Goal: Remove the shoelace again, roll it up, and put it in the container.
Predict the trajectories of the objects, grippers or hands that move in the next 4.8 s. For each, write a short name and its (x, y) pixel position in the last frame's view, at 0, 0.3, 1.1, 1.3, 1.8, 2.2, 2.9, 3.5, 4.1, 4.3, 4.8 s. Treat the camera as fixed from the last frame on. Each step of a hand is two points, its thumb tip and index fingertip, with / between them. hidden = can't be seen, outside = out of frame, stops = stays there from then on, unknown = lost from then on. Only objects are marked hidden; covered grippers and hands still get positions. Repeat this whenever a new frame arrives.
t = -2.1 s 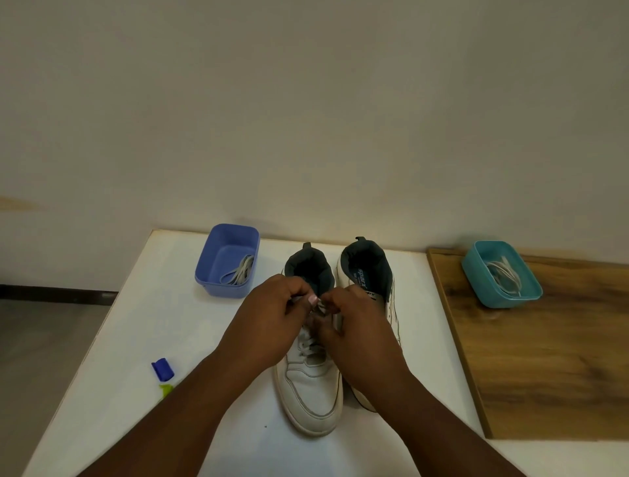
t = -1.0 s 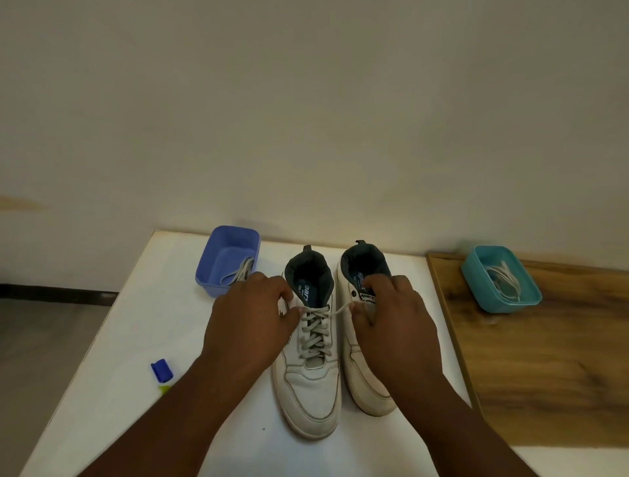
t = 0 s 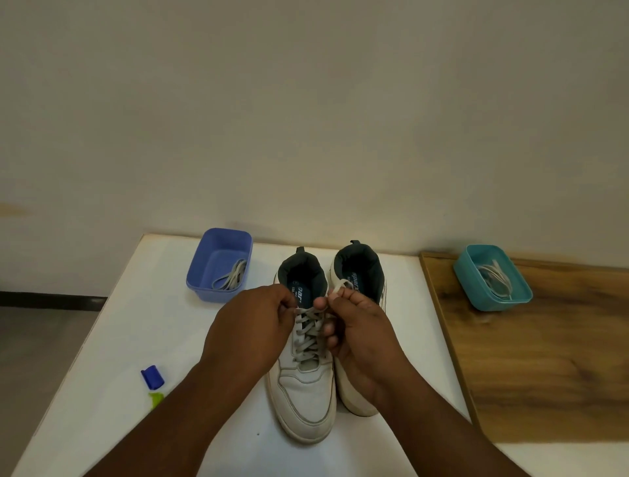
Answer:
left hand: (293, 300)/(294, 302) (277, 316)/(276, 305) (313, 314)/(319, 306) (310, 311)/(314, 301) (308, 310)/(318, 303) (313, 311)/(316, 293) (312, 302)/(319, 302) (308, 298)/(310, 310) (295, 298)/(300, 308) (277, 297)/(278, 307) (293, 296)/(279, 282)
right hand: (331, 296)/(323, 300) (336, 307)/(327, 309) (322, 313)/(311, 306) (321, 314)/(310, 310) (324, 306)/(314, 303) (322, 313)/(304, 300) (321, 305)/(316, 314) (314, 308)/(309, 302) (326, 314)/(327, 317) (333, 317)/(336, 324) (327, 325)/(328, 335)

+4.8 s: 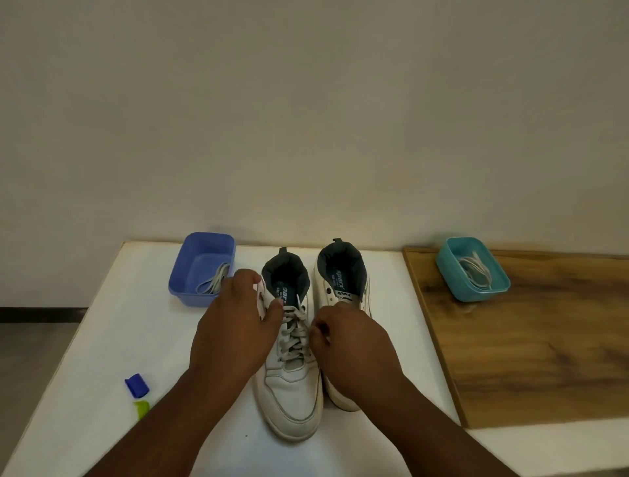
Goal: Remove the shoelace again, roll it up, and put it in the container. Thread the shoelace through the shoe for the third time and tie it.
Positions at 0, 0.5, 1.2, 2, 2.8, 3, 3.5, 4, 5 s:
white shoelace: (215, 279) (215, 279) (215, 279) (215, 279) (215, 279) (215, 279) (225, 244) (313, 208) hidden
left hand: (278, 296)/(263, 283) (296, 306)/(293, 300) (271, 298)/(268, 305) (270, 282)/(280, 283) (199, 275)/(195, 263) (217, 273)/(205, 269) (216, 232)/(213, 244) (273, 166)/(305, 184) unknown
right hand: (312, 323)/(314, 333) (317, 314)/(313, 318) (314, 325)/(318, 334) (310, 326)/(313, 335) (321, 301)/(314, 286) (311, 303)/(307, 290) (332, 304)/(330, 287) (306, 303)/(350, 214) unknown

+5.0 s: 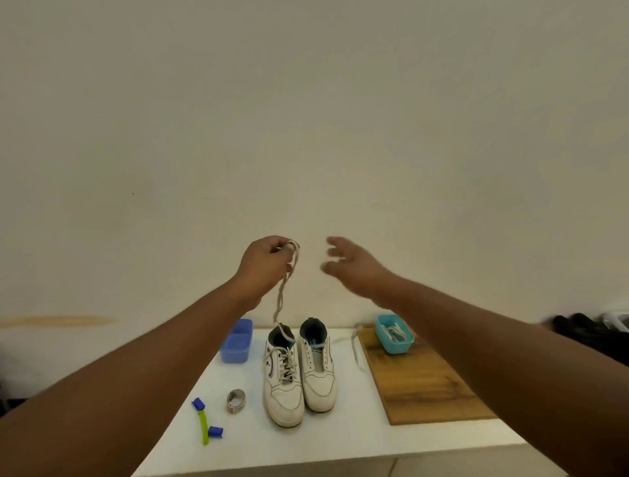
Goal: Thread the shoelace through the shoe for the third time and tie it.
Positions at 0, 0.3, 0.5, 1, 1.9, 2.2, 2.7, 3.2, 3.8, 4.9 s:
white shoelace: (284, 290) (329, 296) (357, 281) (402, 238) (353, 384) (371, 380) (369, 374) (366, 378) (364, 380) (372, 380)
white sneaker: (282, 377) (282, 377) (282, 377) (282, 377) (282, 377) (282, 377) (282, 377) (282, 362) (281, 361) (277, 361)
left hand: (288, 246)/(298, 247) (300, 232)/(309, 236) (278, 240)/(292, 246) (305, 276)/(315, 291) (326, 352)/(329, 368) (310, 381)/(315, 401) (320, 371)/(325, 386) (318, 392)/(306, 368) (304, 407)/(296, 362) (317, 376)/(319, 367)
right hand: (324, 264)/(328, 241) (325, 258)/(315, 268) (361, 244)/(349, 251) (405, 204)/(391, 208) (364, 330)/(355, 314) (317, 384)/(312, 393) (323, 379)/(315, 374) (332, 371)/(329, 373) (327, 374)/(318, 361) (331, 372)/(329, 375)

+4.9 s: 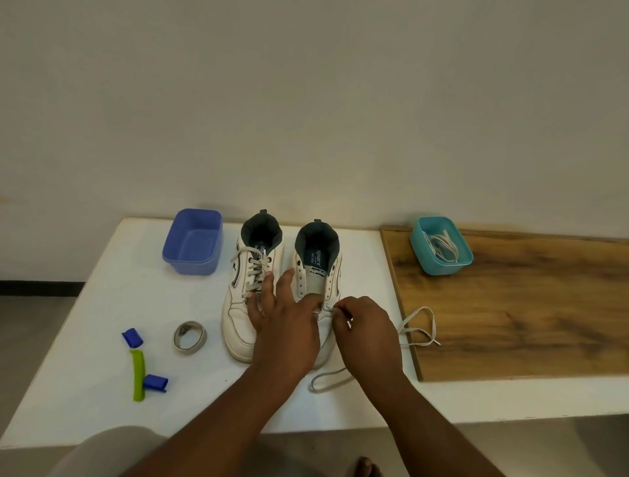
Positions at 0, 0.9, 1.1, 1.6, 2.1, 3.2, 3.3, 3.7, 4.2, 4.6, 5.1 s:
white shoelace: (405, 331) (401, 332) (403, 332) (402, 332) (390, 335) (393, 332) (393, 332) (393, 332) (388, 333) stops
left hand: (316, 311)/(320, 295) (314, 312)/(323, 303) (313, 310)/(322, 298) (320, 301)/(318, 300) (274, 259)/(275, 256) (295, 294)/(296, 299) (294, 293)/(297, 297) (289, 291)/(287, 283) (292, 296)/(288, 290) stops
right hand: (338, 306)/(335, 308) (335, 305)/(332, 310) (336, 305)/(332, 307) (333, 308)/(331, 297) (308, 317)/(318, 298) (301, 304)/(294, 300) (301, 300)/(300, 301) (315, 303)/(318, 301) (306, 303)/(302, 299) (308, 314)/(307, 314) (312, 311)/(306, 309)

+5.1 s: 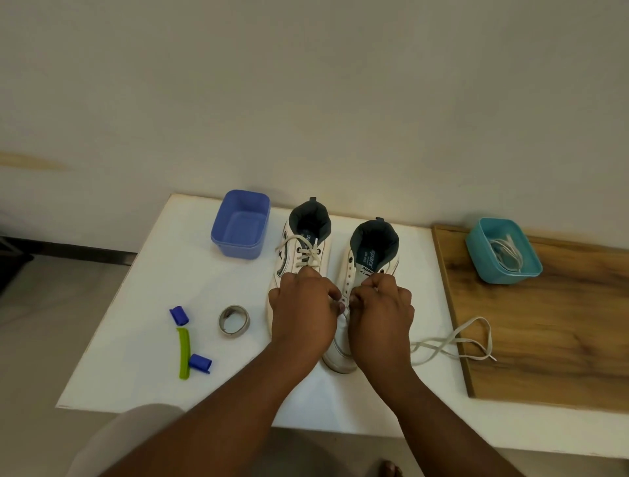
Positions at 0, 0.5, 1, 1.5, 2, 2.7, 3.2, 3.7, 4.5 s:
white shoelace: (442, 343) (445, 342) (447, 341) (449, 341) (349, 295) (378, 311) (383, 303) (413, 282) (380, 269)
white sneaker: (361, 293) (361, 294) (361, 294) (367, 291) (370, 293) (373, 303) stops
left hand: (339, 294)/(335, 288) (340, 291)/(335, 290) (332, 270)/(329, 279) (338, 299)/(335, 299) (309, 225)/(316, 236) (330, 241)/(352, 245) (372, 266)/(400, 257) (395, 266)/(416, 242) (357, 248)/(360, 268)
right hand: (357, 308)/(352, 305) (355, 305)/(342, 299) (363, 300)/(353, 291) (343, 310)/(352, 297) (351, 306)/(362, 282) (441, 324)/(436, 327) (419, 275)/(415, 263) (435, 242)/(428, 233) (398, 269)/(377, 269)

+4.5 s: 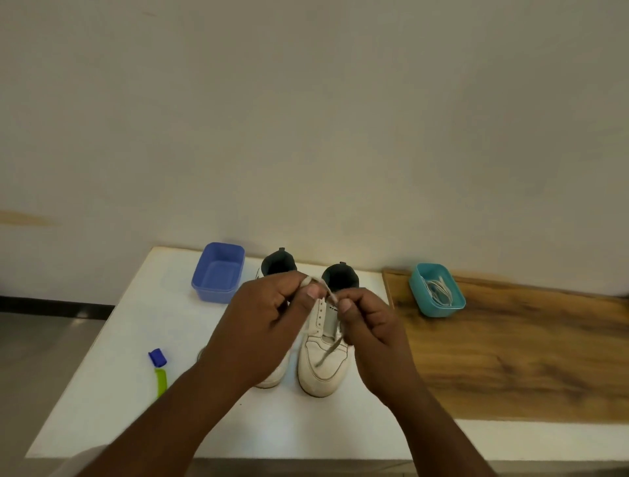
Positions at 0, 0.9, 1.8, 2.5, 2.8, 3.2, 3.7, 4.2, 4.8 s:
white shoelace: (331, 300) (330, 374) (321, 341) (358, 288) (367, 257) (366, 243) (376, 231) (384, 222) (416, 253)
white sneaker: (329, 331) (329, 331) (329, 331) (329, 331) (331, 332) (332, 332) (333, 331) (333, 333) (344, 336)
left hand: (313, 283)/(317, 299) (334, 317)/(335, 322) (320, 304)/(325, 298) (313, 322)/(311, 319) (327, 348)/(324, 323) (316, 323)/(318, 329) (319, 328)/(324, 331) (342, 338)/(334, 314) (380, 195)/(405, 198)
right hand: (345, 301)/(331, 302) (331, 304)/(318, 298) (333, 306)/(327, 295) (420, 218)/(403, 220) (413, 145)/(392, 153) (418, 133)/(394, 141) (439, 98)/(412, 104) (468, 90)/(438, 90) (478, 138)/(446, 140)

